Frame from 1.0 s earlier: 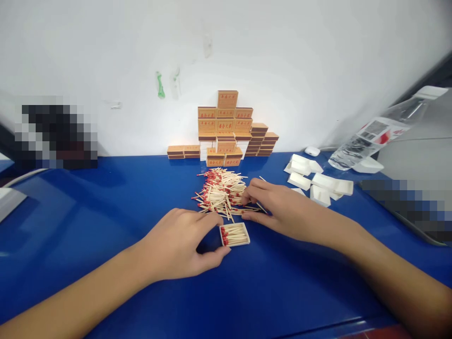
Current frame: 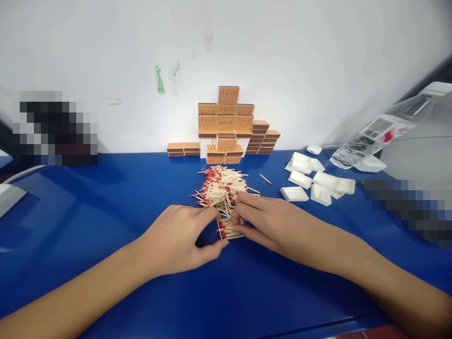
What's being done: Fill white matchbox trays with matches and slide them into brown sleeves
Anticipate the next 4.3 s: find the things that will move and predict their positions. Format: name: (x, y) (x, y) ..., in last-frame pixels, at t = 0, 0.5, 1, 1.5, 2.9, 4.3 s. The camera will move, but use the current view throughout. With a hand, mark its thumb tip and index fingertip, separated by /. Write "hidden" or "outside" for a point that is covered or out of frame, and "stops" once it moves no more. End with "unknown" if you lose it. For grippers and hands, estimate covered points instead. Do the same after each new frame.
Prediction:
white matchbox tray: (230, 229) (230, 229) (224, 230) (233, 228) (236, 237) (234, 233)
left hand: (222, 240)/(215, 229) (222, 238)/(216, 227) (222, 237)/(214, 231) (222, 238)/(217, 225) (224, 250)/(220, 235) (223, 244)/(218, 228)
right hand: (236, 227)/(237, 228) (233, 225)/(234, 226) (227, 234)/(227, 235) (248, 225)/(249, 229) (242, 214)/(251, 215) (247, 205)/(254, 212)

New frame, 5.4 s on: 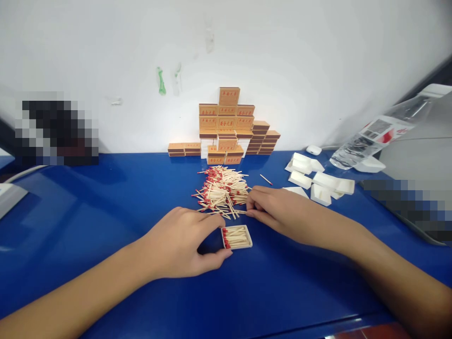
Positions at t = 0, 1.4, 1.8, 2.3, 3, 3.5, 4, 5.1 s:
white matchbox tray: (237, 237) (230, 232) (234, 230) (230, 231) (234, 232) (234, 231) (225, 232) (226, 233)
left hand: (226, 250)/(222, 234) (223, 240)/(218, 229) stops
right hand: (249, 210)/(256, 216) (231, 231)/(235, 232) (241, 221)/(243, 224) (234, 231)/(239, 234) (239, 227)/(239, 229) (239, 224)/(243, 227) (233, 243)/(234, 245) (235, 244)/(239, 246)

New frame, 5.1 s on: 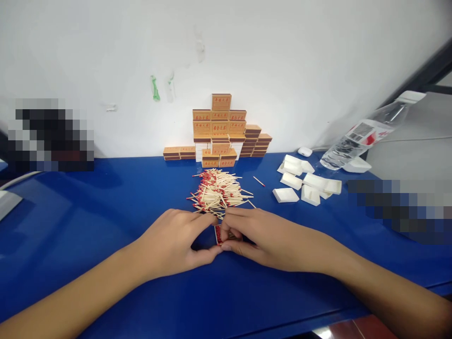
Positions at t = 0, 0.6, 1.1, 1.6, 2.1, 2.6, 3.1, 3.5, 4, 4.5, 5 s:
white matchbox tray: (220, 235) (227, 235) (228, 235) (228, 225) (211, 200) (203, 180) (210, 188) (211, 190) (205, 193) hidden hidden
brown matchbox sleeve: (265, 137) (265, 137) (265, 137) (265, 137) (265, 137) (252, 150) (231, 176) (233, 182) (219, 189) (212, 192) (176, 145)
left hand: (215, 245)/(211, 235) (217, 246)/(214, 231) (218, 246)/(214, 231) (218, 238)/(214, 221) (205, 211)/(200, 198) (196, 193)/(192, 181) (202, 200)/(201, 184) (202, 201)/(200, 188) (206, 208)/(204, 189) (205, 203)/(203, 180) (173, 148)/(171, 144)
right hand: (227, 246)/(232, 247) (230, 229)/(234, 234) (232, 229)/(238, 233) (293, 202)/(287, 185) unknown

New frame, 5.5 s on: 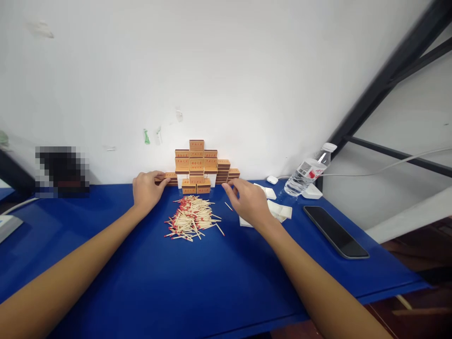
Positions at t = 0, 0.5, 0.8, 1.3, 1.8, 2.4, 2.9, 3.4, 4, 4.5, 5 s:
white matchbox tray: (245, 222) (247, 221) (239, 225) (191, 259) (190, 259) (186, 247) stops
small bunch of red-tipped matches: hidden hidden hidden hidden hidden (202, 211) (209, 216) (193, 243) stops
left hand: (168, 178)/(165, 176) (161, 203)/(164, 199) (174, 221)/(178, 215) (196, 267)/(190, 257) (195, 268)/(188, 256) (193, 256)/(184, 243) (191, 253)/(191, 240) (193, 254)/(188, 243) (191, 255)/(180, 249) (186, 253)/(187, 243) (187, 252)/(186, 243)
right hand: (226, 184)/(229, 190) (247, 221)/(246, 212) (238, 224)/(245, 225) (195, 233)/(194, 230) (183, 223)/(188, 221) (208, 213)/(211, 215) (212, 218)/(217, 220) (195, 248)/(202, 245) (200, 247)/(191, 255) (196, 251)/(191, 255) (194, 241)/(192, 244)

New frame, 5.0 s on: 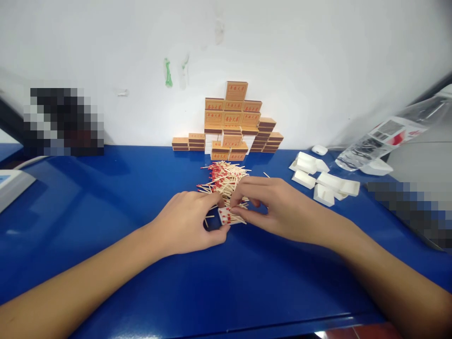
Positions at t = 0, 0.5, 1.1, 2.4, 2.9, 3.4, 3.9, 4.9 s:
right hand: (236, 211)/(234, 215) (243, 230)/(252, 214) (242, 210)/(241, 215) (243, 212)/(241, 218) (238, 215)/(237, 217) (237, 215)/(244, 220) (235, 217)/(245, 221) (235, 211)/(242, 222)

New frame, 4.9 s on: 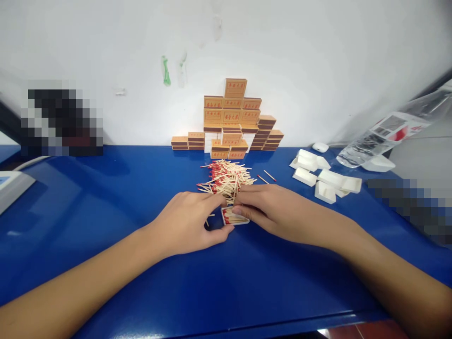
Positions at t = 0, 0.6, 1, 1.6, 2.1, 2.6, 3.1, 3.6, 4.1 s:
white matchbox tray: (235, 216) (232, 216) (232, 217) (235, 218) (236, 219) (239, 229) (237, 221) (239, 228) (239, 226)
left hand: (227, 225)/(223, 214) (227, 225)/(225, 213) (227, 226)/(224, 215) (226, 228)/(225, 216) (226, 228)/(225, 215) (230, 240)/(225, 226) (228, 232)/(224, 220) (229, 237)/(225, 225) (229, 236)/(224, 225)
right hand: (236, 210)/(242, 221) (232, 211)/(239, 225) (234, 213)/(239, 225) (238, 220)/(244, 221) (241, 211)/(243, 216) (246, 205)/(257, 207) (246, 210)/(258, 216) (255, 195)/(256, 189) (254, 192)/(265, 196)

